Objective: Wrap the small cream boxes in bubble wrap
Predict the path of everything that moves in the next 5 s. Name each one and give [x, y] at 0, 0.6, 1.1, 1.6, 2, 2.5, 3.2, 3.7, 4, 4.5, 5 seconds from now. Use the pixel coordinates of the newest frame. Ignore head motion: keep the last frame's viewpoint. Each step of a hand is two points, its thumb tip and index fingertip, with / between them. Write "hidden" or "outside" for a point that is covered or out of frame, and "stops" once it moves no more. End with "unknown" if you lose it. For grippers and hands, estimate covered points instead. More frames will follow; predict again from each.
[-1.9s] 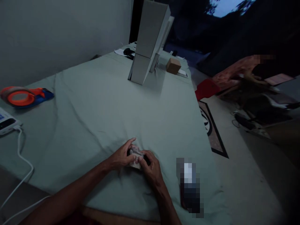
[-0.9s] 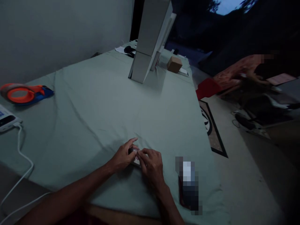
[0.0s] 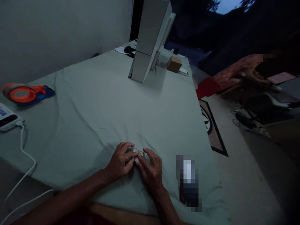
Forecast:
small cream box with red logo: [137, 157] [136, 157] [138, 157] [139, 156] [140, 156] [139, 156] [138, 156] [138, 155] [138, 154] [142, 162] [139, 159]
clear bubble wrap sheet: [137, 155] [136, 155] [138, 155] [138, 152] [140, 155] [139, 155] [138, 155] [139, 152] [139, 151] [143, 151] [140, 149]
left hand: [133, 157]/[138, 154] [133, 158]/[138, 155] [131, 159]/[137, 155] [135, 160]/[140, 156] [136, 160]/[141, 156] [136, 159]/[140, 155] [131, 159]/[135, 150] [135, 161]/[138, 144] [132, 158]/[139, 141] [139, 144]/[137, 132] [142, 135]/[141, 140]
right hand: [140, 161]/[137, 154] [139, 161]/[137, 155] [150, 161]/[146, 155] [144, 143]/[142, 142] [142, 150]/[140, 152] [142, 160]/[139, 153] [151, 159]/[151, 152] [145, 146]/[144, 142] [144, 141]/[142, 142] [152, 127]/[150, 127] [141, 142]/[144, 137]

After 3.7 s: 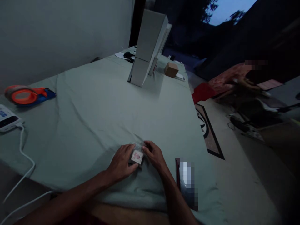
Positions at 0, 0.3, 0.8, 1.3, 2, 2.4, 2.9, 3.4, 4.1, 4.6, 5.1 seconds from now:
small cream box with red logo: [137, 157] [137, 156] [141, 163] [138, 161] [140, 155] [138, 154] [137, 149] [137, 149] [137, 149] [138, 148] [162, 158]
clear bubble wrap sheet: [137, 154] [138, 152] [142, 153] [139, 150] [145, 143] [139, 150] [138, 143] [138, 139] [137, 148] [134, 148] [134, 148]
left hand: [133, 163]/[137, 146] [131, 160]/[138, 143] [138, 146]/[136, 134] [141, 137]/[140, 142] [142, 145]/[136, 130] [125, 134]/[128, 132] [132, 134]/[131, 125] [126, 122]/[127, 125] [128, 161]/[126, 164] [135, 168]/[137, 144] [135, 171]/[135, 146]
right hand: [143, 148]/[142, 144] [142, 143]/[140, 144] [150, 129]/[148, 129] [140, 144]/[143, 139] [155, 140]/[152, 142] [158, 139]/[157, 142] [153, 140]/[152, 140] [156, 142]/[155, 142] [142, 170]/[137, 173] [141, 155]/[140, 142] [163, 163]/[166, 153]

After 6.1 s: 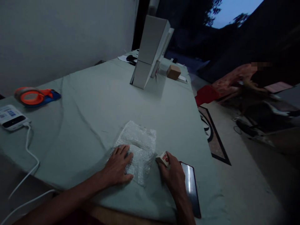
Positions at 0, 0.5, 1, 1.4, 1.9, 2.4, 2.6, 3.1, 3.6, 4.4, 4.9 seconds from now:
small cream box with red logo: [164, 159] [137, 150] [137, 150] [137, 151] [137, 151] [137, 150] [136, 151] [136, 155] [134, 158] stops
clear bubble wrap sheet: [135, 151] [135, 151] [135, 151] [135, 151] [136, 147] [136, 143] [135, 143] [136, 144] [135, 145] stops
left hand: [131, 176]/[133, 154] [128, 170]/[129, 158] [120, 170]/[126, 165] [126, 164]/[129, 163] [130, 160]/[132, 161] [129, 158]/[131, 158] [131, 153]/[133, 153] [134, 151]/[133, 153] [131, 155]/[131, 156] [121, 149]/[124, 144] [121, 150]/[116, 151]
right hand: [162, 161]/[165, 152] [138, 156]/[138, 143] [139, 157]/[141, 143] [137, 180]/[138, 162] [146, 161]/[145, 166] [139, 155]/[136, 145] [140, 155]/[138, 146] [141, 152]/[140, 154] [140, 154]/[140, 156] [132, 160]/[129, 156] [131, 159]/[130, 156]

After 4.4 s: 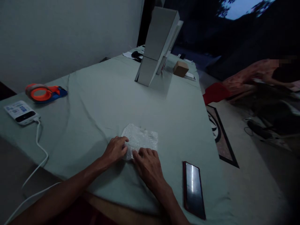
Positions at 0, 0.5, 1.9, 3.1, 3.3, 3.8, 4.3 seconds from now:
left hand: [124, 147]/[127, 142] [125, 147]/[120, 149] [137, 157]/[140, 157] [134, 157]/[140, 145] [135, 158]/[141, 147] [135, 159]/[143, 140] [136, 158]/[140, 151]
right hand: [135, 158]/[133, 153] [135, 157]/[133, 154] [144, 151]/[150, 142] [142, 163]/[143, 150] [149, 154]/[151, 146] [144, 140]/[145, 137] [143, 146]/[144, 145]

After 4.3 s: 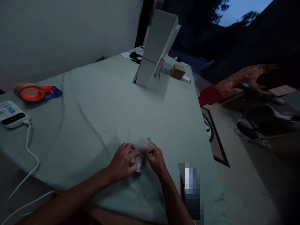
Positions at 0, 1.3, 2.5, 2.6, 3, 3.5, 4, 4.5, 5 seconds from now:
small cream box with red logo: [137, 164] [137, 163] [136, 159] stops
clear bubble wrap sheet: [141, 153] [137, 160] [136, 156] stops
left hand: [134, 163]/[139, 155] [138, 159]/[138, 142] [135, 153]/[137, 140] [135, 153]/[138, 141] [134, 153]/[137, 142] [133, 156]/[137, 155] [133, 156]/[137, 154] [132, 157]/[137, 155] [129, 157]/[133, 153]
right hand: [142, 150]/[142, 149] [143, 154]/[141, 154] [140, 152]/[138, 154] [140, 153]/[137, 154] [138, 161]/[136, 155] [137, 161]/[136, 157] [137, 160]/[136, 159] [140, 160]/[139, 159] [143, 158]/[143, 153]

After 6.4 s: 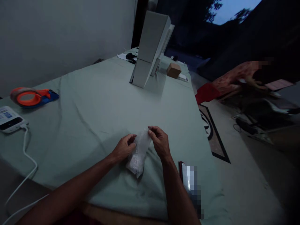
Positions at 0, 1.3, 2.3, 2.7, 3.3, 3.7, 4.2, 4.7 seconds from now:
small cream box with red logo: [135, 166] [137, 157] [138, 155] stops
clear bubble wrap sheet: [139, 154] [141, 150] [138, 147] [135, 155] stops
left hand: [135, 144]/[137, 136] [130, 144]/[133, 137] [132, 154]/[134, 152] [127, 168]/[134, 149] [126, 168]/[133, 145] [126, 170]/[133, 148] [137, 179]/[145, 157] [150, 204]/[158, 191]
right hand: [150, 131]/[148, 128] [153, 142]/[154, 139] [145, 158]/[142, 167] [144, 165]/[141, 160] [137, 160]/[135, 148] [184, 183]/[193, 178] [186, 194]/[202, 192] [190, 196]/[194, 190]

